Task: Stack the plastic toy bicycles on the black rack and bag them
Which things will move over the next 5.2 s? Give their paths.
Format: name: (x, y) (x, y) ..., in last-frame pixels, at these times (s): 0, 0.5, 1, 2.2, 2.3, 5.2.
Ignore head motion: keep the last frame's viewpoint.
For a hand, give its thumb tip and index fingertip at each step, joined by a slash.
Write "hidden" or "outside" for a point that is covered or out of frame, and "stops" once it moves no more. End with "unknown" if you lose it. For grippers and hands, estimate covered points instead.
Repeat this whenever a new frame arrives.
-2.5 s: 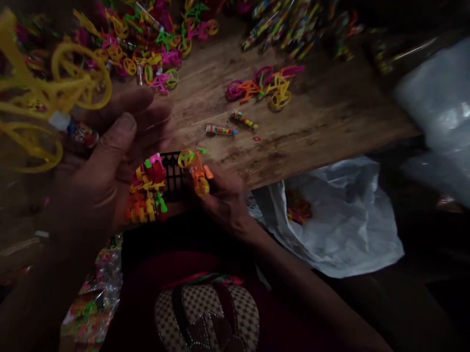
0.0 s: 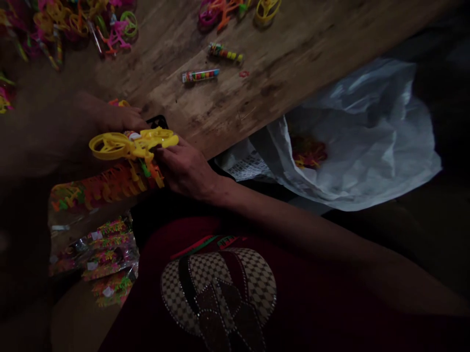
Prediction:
yellow toy bicycle with candy tube: hidden outside (88, 26) (171, 109) (164, 108) (135, 129)
right hand: (156, 166)/(148, 165) (166, 162)/(154, 155) (132, 58)/(123, 68) (166, 120)/(165, 121) (167, 122)/(161, 126) (50, 37)/(49, 41)

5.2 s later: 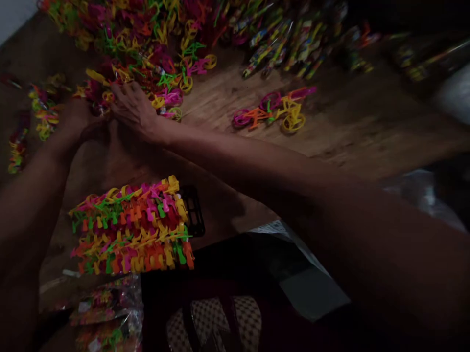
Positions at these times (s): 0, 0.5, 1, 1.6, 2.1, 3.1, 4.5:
pink and green toy bicycle: hidden hidden hidden hidden hidden (272, 204) (195, 229)
right hand: (114, 110)/(112, 110) (127, 113)/(117, 107) (157, 130)/(150, 133) (112, 137)/(123, 152) (154, 139)/(161, 147) (229, 211)/(228, 214) (199, 237)/(191, 235)

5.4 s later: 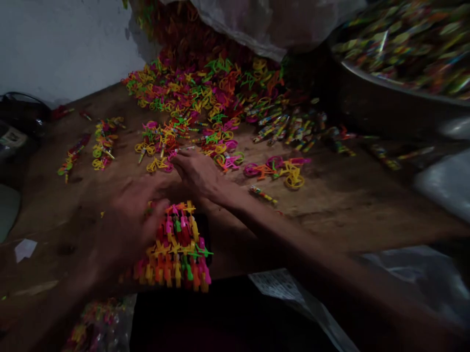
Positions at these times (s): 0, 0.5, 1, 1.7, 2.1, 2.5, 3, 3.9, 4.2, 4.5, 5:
yellow toy bicycle with red and pink wheels: hidden hidden (221, 208) (232, 236) (238, 247) (225, 216) (209, 208) (203, 218) (210, 209) (206, 221) (199, 227)
yellow toy bicycle with candy tube: hidden hidden (129, 140) (166, 202) (161, 206) (163, 211) (156, 209) (178, 196) (175, 206) (166, 206) (166, 201)
left hand: (166, 198)/(166, 177) (147, 153)/(140, 158) (127, 155)/(142, 163) (183, 211)/(203, 211) (175, 213)/(195, 213) (179, 217)/(198, 215) (169, 214)/(193, 208) (198, 208)/(213, 204) (189, 211)/(217, 211) (185, 212)/(206, 210) (189, 209)/(201, 207)
right hand: (177, 163)/(171, 167) (161, 149)/(158, 150) (232, 218)/(227, 212) (233, 244)/(220, 231) (235, 247)/(224, 241) (225, 222)/(213, 210) (210, 217)/(201, 208) (206, 219)/(195, 216) (211, 218)/(199, 209) (207, 225)/(198, 225) (203, 222)/(193, 225)

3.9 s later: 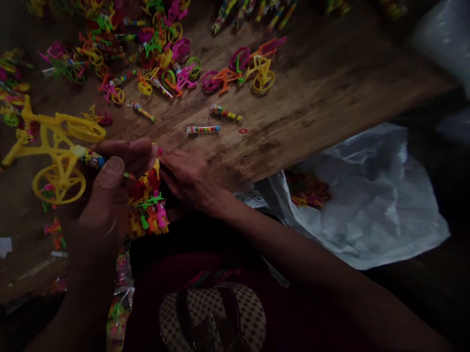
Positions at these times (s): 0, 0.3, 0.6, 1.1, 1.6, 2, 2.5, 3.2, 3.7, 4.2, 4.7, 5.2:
yellow toy bicycle with red and pink wheels: (156, 168) (160, 156) (159, 171) (153, 179) (147, 174) (146, 172) (145, 173) (136, 174) stops
yellow toy bicycle with candy tube: (60, 152) (52, 168) (52, 173) (53, 166) (80, 151) (96, 143) (106, 137) (98, 136) (30, 124) (124, 142) (179, 202) (172, 205)
left hand: (118, 159)/(124, 147) (108, 167)/(116, 155) (109, 169)/(113, 158) (111, 164)/(111, 156) unknown
right hand: (158, 168)/(150, 169) (165, 165)/(150, 160) (161, 173)/(155, 177) (155, 173)/(151, 178) (152, 176)/(140, 169) (153, 172)/(143, 174) (154, 170)/(146, 170) (137, 163)/(133, 156) (135, 154)/(133, 142) (152, 149)/(137, 153) (180, 204)/(172, 205) (174, 203)/(177, 216)

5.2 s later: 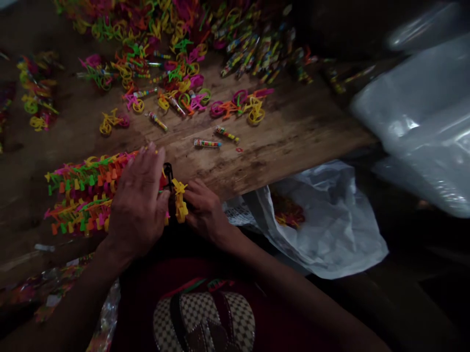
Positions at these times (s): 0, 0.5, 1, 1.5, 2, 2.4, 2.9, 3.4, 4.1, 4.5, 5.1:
yellow toy bicycle with candy tube: (179, 199) (170, 195) (164, 198) stops
pink and orange toy bicycle with yellow wheel: (134, 101) (134, 101) (134, 101) (134, 101) (129, 101) (169, 142) (170, 157) (163, 165) (162, 170) (166, 170) (157, 166)
left hand: (165, 192)/(165, 150) (180, 194)/(172, 144) (193, 197)/(166, 143) (168, 190)/(151, 150) (168, 191)/(149, 151) (173, 190)/(148, 143) (148, 165)/(152, 133) (149, 167)/(151, 139) (163, 154)/(168, 142) (161, 153)/(165, 148) (25, 117)/(38, 96)
right hand: (178, 202)/(180, 213) (174, 201)/(171, 207) (197, 151)/(188, 152) (155, 106)/(157, 109) (138, 94)/(140, 100) (180, 145)/(174, 146) (170, 161)/(160, 160) (166, 168)/(154, 166) (163, 171)/(155, 171) (163, 169)/(157, 170) (165, 168)/(157, 164)

